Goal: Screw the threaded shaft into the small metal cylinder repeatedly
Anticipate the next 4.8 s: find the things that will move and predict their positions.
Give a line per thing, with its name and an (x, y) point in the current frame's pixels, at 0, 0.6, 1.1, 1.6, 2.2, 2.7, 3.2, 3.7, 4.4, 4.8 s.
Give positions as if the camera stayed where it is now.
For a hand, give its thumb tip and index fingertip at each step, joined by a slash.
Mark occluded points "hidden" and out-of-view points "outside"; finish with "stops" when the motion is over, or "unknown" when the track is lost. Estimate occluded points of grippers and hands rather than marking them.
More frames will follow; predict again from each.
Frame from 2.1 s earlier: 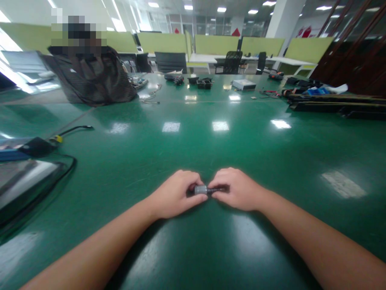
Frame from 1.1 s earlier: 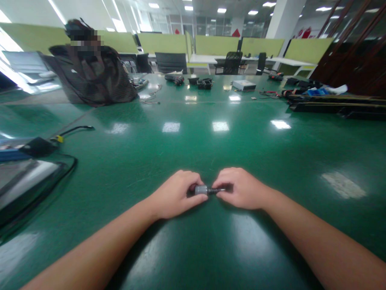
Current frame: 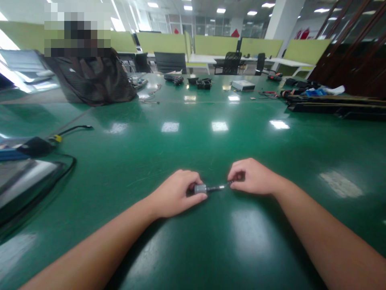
right hand: (233, 186)/(231, 185) (213, 197)/(209, 193) (213, 195)/(208, 193) (215, 195)/(210, 193) (220, 194)/(214, 193) (224, 192)/(219, 191) (233, 189)/(228, 188) (229, 192)/(224, 191) (213, 196)/(209, 193) (212, 195)/(209, 193)

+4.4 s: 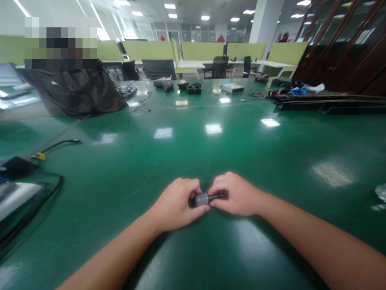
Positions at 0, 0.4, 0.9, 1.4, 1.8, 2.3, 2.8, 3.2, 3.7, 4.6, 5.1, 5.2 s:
right hand: (214, 203)/(210, 201) (213, 203)/(210, 200) (218, 204)/(215, 203) (227, 201)/(225, 200) (236, 197)/(233, 196) (220, 206)/(215, 200) (218, 205)/(213, 202) (216, 206)/(211, 202) (217, 204)/(213, 203) (222, 204)/(220, 201) (233, 199)/(231, 197) (233, 200)/(230, 198)

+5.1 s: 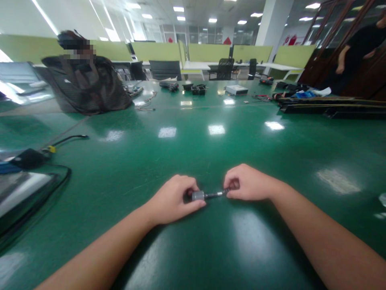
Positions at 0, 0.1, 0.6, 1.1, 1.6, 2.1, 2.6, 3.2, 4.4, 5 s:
right hand: (229, 196)/(227, 193) (229, 196)/(226, 194) (220, 198)/(219, 196) (215, 199)/(210, 196) (212, 199)/(209, 197) (214, 198)/(212, 197) (217, 199)/(214, 197) (224, 197)/(221, 196) (214, 201)/(208, 198) (212, 201)/(208, 197)

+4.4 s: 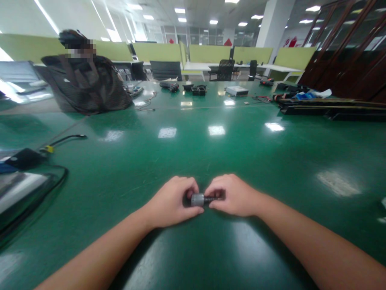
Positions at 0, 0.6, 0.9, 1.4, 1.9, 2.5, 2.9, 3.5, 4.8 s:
right hand: (211, 205)/(206, 202) (209, 206)/(205, 202) (213, 205)/(207, 203) (216, 204)/(210, 203) (215, 206)/(213, 203) (228, 201)/(225, 199) (210, 208)/(207, 204) (208, 206)/(204, 203) (230, 200)/(226, 197)

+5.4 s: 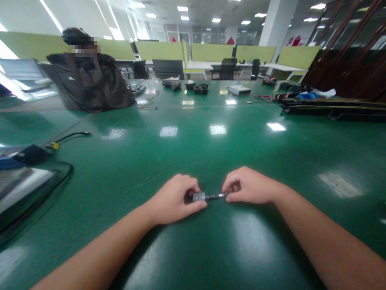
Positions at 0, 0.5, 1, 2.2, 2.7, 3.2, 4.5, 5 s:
right hand: (227, 200)/(224, 197) (212, 200)/(209, 197) (214, 200)/(208, 196) (214, 200)/(213, 199) (218, 201)/(215, 198) (222, 200)/(219, 198) (217, 197)/(206, 188) (212, 197)/(208, 195)

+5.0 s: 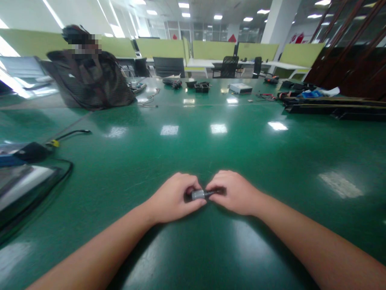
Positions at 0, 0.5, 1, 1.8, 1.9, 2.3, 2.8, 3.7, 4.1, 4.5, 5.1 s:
right hand: (211, 197)/(206, 195) (210, 199)/(206, 198) (212, 199)/(208, 197) (218, 199)/(214, 198) (220, 199)/(216, 198) (228, 197)/(225, 194) (219, 199)/(216, 197) (209, 201)/(205, 199) (210, 201)/(205, 199) (211, 201)/(207, 200) (217, 199)/(213, 197)

